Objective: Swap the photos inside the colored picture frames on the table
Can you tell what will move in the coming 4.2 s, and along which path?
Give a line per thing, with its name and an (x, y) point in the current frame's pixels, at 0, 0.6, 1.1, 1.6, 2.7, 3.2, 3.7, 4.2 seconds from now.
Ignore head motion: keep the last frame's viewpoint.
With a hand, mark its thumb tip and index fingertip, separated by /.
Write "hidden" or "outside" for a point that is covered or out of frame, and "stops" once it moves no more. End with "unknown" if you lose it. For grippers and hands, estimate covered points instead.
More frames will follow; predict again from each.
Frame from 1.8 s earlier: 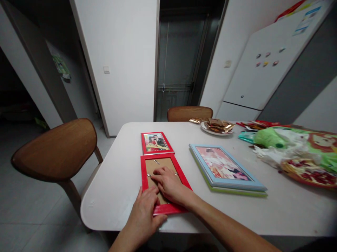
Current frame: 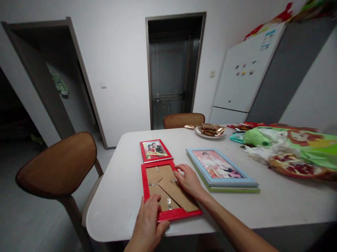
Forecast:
red frame with purple wedding photo: (166, 188) (165, 181) (161, 200) (166, 199) (217, 156) (217, 158) (219, 163) (219, 163)
red frame for couple portrait: (155, 150) (155, 150) (155, 150) (155, 150) (155, 150) (158, 151) (174, 199) (165, 196)
photo of couple in red dress and dark suit: (155, 150) (155, 150) (155, 150) (155, 150) (155, 150) (157, 151) (174, 197) hidden
left hand: (166, 222)/(165, 213) (158, 213)/(157, 195) (149, 209)/(143, 194) (160, 234)/(146, 200) (221, 172)/(207, 158) (165, 166)/(159, 161) (177, 239)/(179, 226) (161, 216)/(149, 198)
right hand: (176, 171)/(173, 168) (171, 210)/(165, 185) (170, 231)/(168, 202) (188, 217)/(186, 200) (245, 166)/(238, 158) (250, 167)/(247, 161) (208, 202)/(202, 189) (180, 216)/(175, 193)

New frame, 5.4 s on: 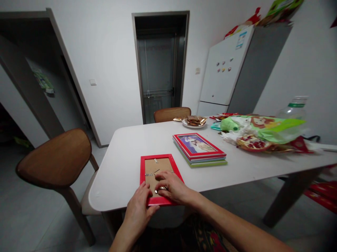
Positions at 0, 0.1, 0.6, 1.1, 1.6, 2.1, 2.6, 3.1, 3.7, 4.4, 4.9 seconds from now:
brown backing board with clips: (160, 177) (160, 178) (160, 178) (160, 178) (160, 178) (160, 178) (159, 172) (118, 180) (114, 187) (110, 188) (110, 188)
photo of couple in red dress and dark suit: hidden hidden hidden hidden hidden hidden hidden (160, 177) (163, 176) (141, 164) (138, 182)
left hand: (155, 206)/(154, 197) (155, 205)/(154, 198) (155, 206)/(153, 196) (155, 207)/(153, 196) (154, 207)/(153, 199) (154, 207)/(152, 199) (154, 192)/(150, 178) (108, 186)/(107, 178) (128, 190)/(126, 180) (139, 181)/(137, 166) (122, 195)/(119, 185)
right hand: (160, 193)/(155, 192) (161, 187)/(155, 184) (171, 169)/(169, 172) (147, 175)/(149, 176) (152, 166)/(153, 164) (156, 174)/(155, 167) (163, 175)/(158, 166) (172, 174)/(171, 167) (178, 172)/(177, 160) (171, 169)/(172, 157) (177, 172)/(175, 165)

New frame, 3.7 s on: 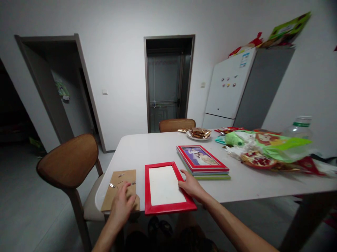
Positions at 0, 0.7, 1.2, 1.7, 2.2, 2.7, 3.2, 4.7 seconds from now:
brown backing board with clips: (122, 189) (118, 190) (118, 190) (118, 190) (118, 190) (118, 190) (118, 190) (128, 183)
photo of couple in red dress and dark suit: (166, 185) (147, 170) (142, 188) (143, 187) (143, 174) (157, 178) (166, 183) (165, 185)
left hand: (133, 194)/(131, 184) (144, 186)/(143, 172) (127, 199)/(125, 189) (141, 206)/(143, 192) (135, 195)/(140, 180) (145, 184)/(144, 177) (156, 203)/(155, 190) (129, 202)/(126, 189)
right hand: (181, 182)/(180, 170) (174, 178)/(175, 166) (180, 182)/(178, 174) (169, 183)/(167, 174) (149, 173)/(149, 166) (169, 173)/(166, 169) (174, 174)/(170, 172) (140, 201)/(137, 188)

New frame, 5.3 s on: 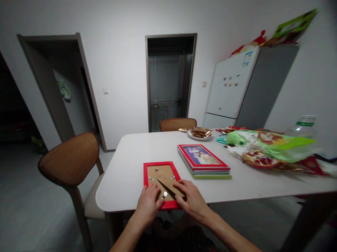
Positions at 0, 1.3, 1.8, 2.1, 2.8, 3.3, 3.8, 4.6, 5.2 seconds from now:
red frame with purple wedding photo: (201, 156) (201, 156) (201, 156) (201, 156) (201, 156) (201, 156) (201, 156) (201, 156) (192, 160)
red frame for couple portrait: (164, 184) (162, 183) (161, 184) (161, 184) (161, 184) (161, 184) (157, 168) (204, 149) (190, 152)
brown backing board with clips: (164, 183) (161, 181) (159, 183) (159, 183) (159, 183) (159, 183) (157, 166) hidden hidden
photo of couple in red dress and dark suit: hidden hidden hidden hidden hidden hidden hidden (204, 148) (190, 150)
light blue picture frame: (207, 172) (207, 172) (207, 172) (207, 172) (207, 172) (207, 172) (207, 172) (207, 172) (192, 171)
light green picture frame: (211, 176) (211, 176) (211, 176) (211, 176) (211, 176) (211, 176) (211, 176) (211, 176) (195, 175)
left hand: (163, 200)/(163, 190) (162, 209)/(160, 195) (161, 208)/(160, 191) (161, 208)/(161, 198) (158, 212)/(158, 194) (157, 214)/(156, 195) (157, 189)/(158, 179) (198, 162)/(195, 154) (179, 169)/(179, 160)
right hand: (178, 196)/(173, 186) (166, 200)/(161, 195) (161, 192)/(155, 184) (154, 183)/(149, 180) (155, 171)/(154, 172) (153, 166)/(155, 166) (172, 168)/(170, 168) (214, 149)/(211, 146) (203, 157)/(198, 156)

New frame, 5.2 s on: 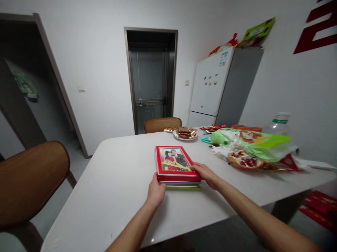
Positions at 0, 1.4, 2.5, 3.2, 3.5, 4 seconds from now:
red frame with purple wedding photo: (177, 175) (109, 191) stops
red frame for couple portrait: (175, 161) (125, 165) (133, 161) (135, 224) (138, 224) (142, 222)
brown backing board with clips: hidden hidden hidden (135, 222) (139, 223) (142, 220)
photo of couple in red dress and dark suit: (175, 160) (124, 161) (133, 158) hidden hidden hidden
light blue picture frame: (179, 183) (128, 188) stops
light green picture frame: (182, 188) (125, 197) stops
left hand: (164, 185)/(163, 173) (129, 173)/(118, 146) (123, 176)/(129, 183) outside/(154, 238) outside/(162, 245) outside/(141, 243)
right hand: (189, 167)/(184, 166) (128, 170)/(128, 147) (134, 177)/(130, 170) (150, 208)/(149, 181) (156, 218)/(151, 195) (161, 212)/(156, 201)

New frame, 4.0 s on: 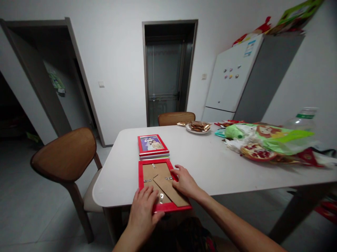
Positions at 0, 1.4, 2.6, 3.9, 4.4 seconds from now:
brown backing board with clips: (161, 183) (159, 182) (159, 182) (124, 187) (120, 187)
photo of couple in red dress and dark suit: hidden hidden hidden (164, 183) (159, 170)
left hand: (162, 213)/(161, 194) (156, 213)/(155, 194) (156, 212)/(155, 199) (127, 190)/(126, 179) (161, 190)/(166, 172)
right hand: (175, 180)/(170, 174) (146, 179)/(146, 179) (160, 185)/(157, 177) (177, 173)/(175, 163) (172, 167)/(172, 155)

